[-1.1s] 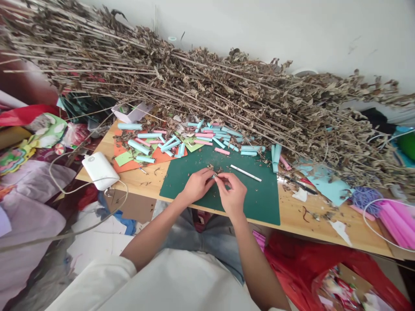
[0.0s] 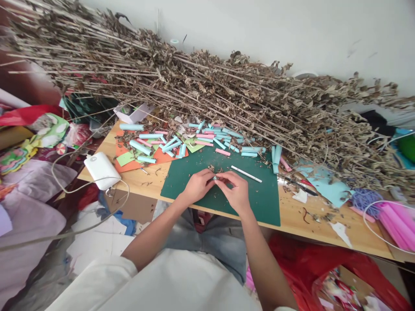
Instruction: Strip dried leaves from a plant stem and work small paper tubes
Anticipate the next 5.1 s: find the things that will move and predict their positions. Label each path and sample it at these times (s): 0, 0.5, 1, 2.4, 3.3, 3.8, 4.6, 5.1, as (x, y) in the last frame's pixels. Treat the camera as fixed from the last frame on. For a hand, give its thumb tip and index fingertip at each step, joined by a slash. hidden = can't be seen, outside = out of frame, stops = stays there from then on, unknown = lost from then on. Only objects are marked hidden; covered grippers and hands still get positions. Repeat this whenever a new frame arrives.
thin white stick: (246, 174) (243, 173) (241, 172) (222, 171) (218, 171) (217, 173) (225, 171) (220, 172)
right hand: (217, 180)/(216, 176) (233, 175)/(232, 169) (242, 170)/(242, 170) (225, 171)/(221, 173) (224, 151)/(225, 171) (224, 154)/(224, 174) (237, 156)/(233, 176) (226, 158)/(226, 176)

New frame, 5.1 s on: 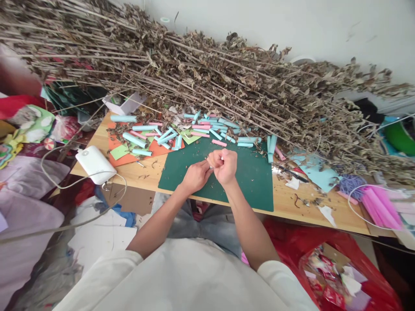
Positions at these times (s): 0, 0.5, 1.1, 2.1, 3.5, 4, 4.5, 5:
thin white stick: (216, 162) (216, 160) (223, 161) (228, 161) (225, 162) (230, 166) (224, 164) (222, 163)
right hand: (222, 148)/(222, 167) (221, 147)/(222, 165) (234, 143)/(232, 165) (243, 145)/(237, 167) (219, 169)/(220, 174) (217, 169)/(224, 164) (218, 170)/(224, 175) (220, 170)/(221, 174)

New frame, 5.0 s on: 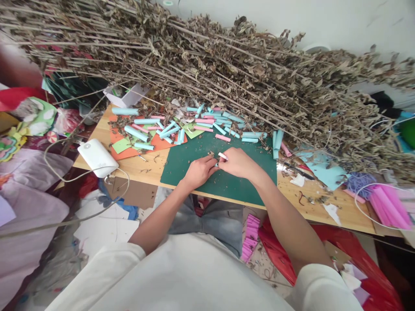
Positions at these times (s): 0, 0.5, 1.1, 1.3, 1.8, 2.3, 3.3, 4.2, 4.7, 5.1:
thin white stick: (226, 157) (230, 156) (233, 156) (232, 157) (233, 154) (241, 155) (240, 159) stops
left hand: (220, 167)/(214, 168) (220, 167)/(215, 167) (219, 166)/(216, 166) (218, 166)/(216, 166) (220, 166)/(215, 166) (220, 165)/(214, 167) (214, 162)/(212, 162) (215, 164)/(213, 163) stops
right hand: (223, 165)/(225, 169) (222, 159)/(220, 163) (222, 160)/(221, 162) (221, 160)/(220, 161) (228, 155)/(227, 160) (232, 155)/(228, 156) (224, 156)/(219, 155) (219, 158)/(215, 158) (218, 163)/(212, 160) (216, 165)/(213, 164)

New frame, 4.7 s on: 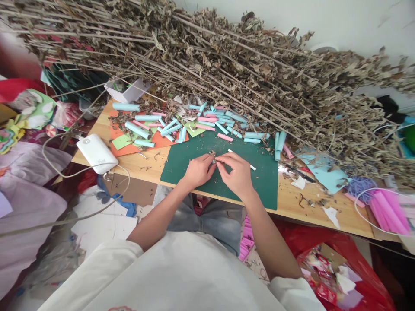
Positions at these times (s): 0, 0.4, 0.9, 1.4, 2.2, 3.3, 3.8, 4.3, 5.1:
thin white stick: (242, 159) (242, 159) (242, 159) (242, 159) (242, 159) (237, 159) (227, 159) (220, 159) (230, 159)
right hand: (219, 162)/(214, 159) (217, 164)/(214, 163) (215, 163)/(220, 159) (217, 162)/(215, 161) (216, 165)/(212, 163) (272, 144)/(249, 164) (249, 142)/(238, 164) (235, 140)/(231, 163) (259, 141)/(242, 163)

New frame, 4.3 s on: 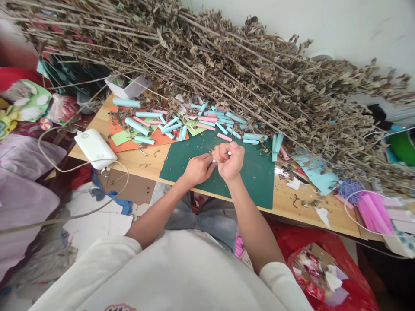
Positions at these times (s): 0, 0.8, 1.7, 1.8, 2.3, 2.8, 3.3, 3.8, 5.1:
thin white stick: (222, 157) (233, 158) (222, 157) (224, 158) (233, 157) (232, 158) (225, 159) (270, 155) (249, 151)
left hand: (217, 164)/(213, 165) (218, 164)/(212, 166) (216, 164)/(212, 165) (216, 163)/(212, 166) (218, 164)/(212, 166) (218, 164)/(212, 167) (217, 164)/(212, 166) (217, 162)/(213, 164) (138, 135)/(137, 136)
right hand: (237, 140)/(232, 162) (260, 141)/(243, 163) (246, 139)/(232, 161) (249, 138)/(235, 161) (259, 138)/(241, 160) (262, 140)/(243, 161) (244, 143)/(233, 164) (306, 146)/(270, 161) (241, 151)/(240, 149)

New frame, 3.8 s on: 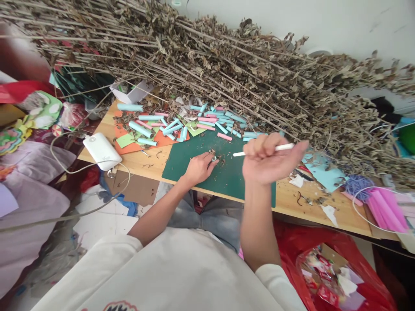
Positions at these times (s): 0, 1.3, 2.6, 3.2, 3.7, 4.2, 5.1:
thin white stick: (263, 150) (249, 149) stops
small light blue paper tube: (213, 159) hidden hidden hidden (166, 138) stops
small light blue paper tube: (172, 129) (172, 129) (172, 129) (175, 127) (193, 151) (214, 163) (215, 167)
left hand: (216, 161)/(213, 163) (141, 137)/(139, 138) (165, 144)/(170, 136) (174, 129)/(177, 127) (195, 153)/(196, 150) (214, 164)/(214, 162) (214, 167)/(217, 165)
right hand: (296, 139)/(265, 156) (241, 149)/(240, 147) (242, 150)/(239, 149) (242, 150)/(240, 149) (243, 149)/(240, 148) (213, 169)/(212, 158) (214, 168)/(213, 165)

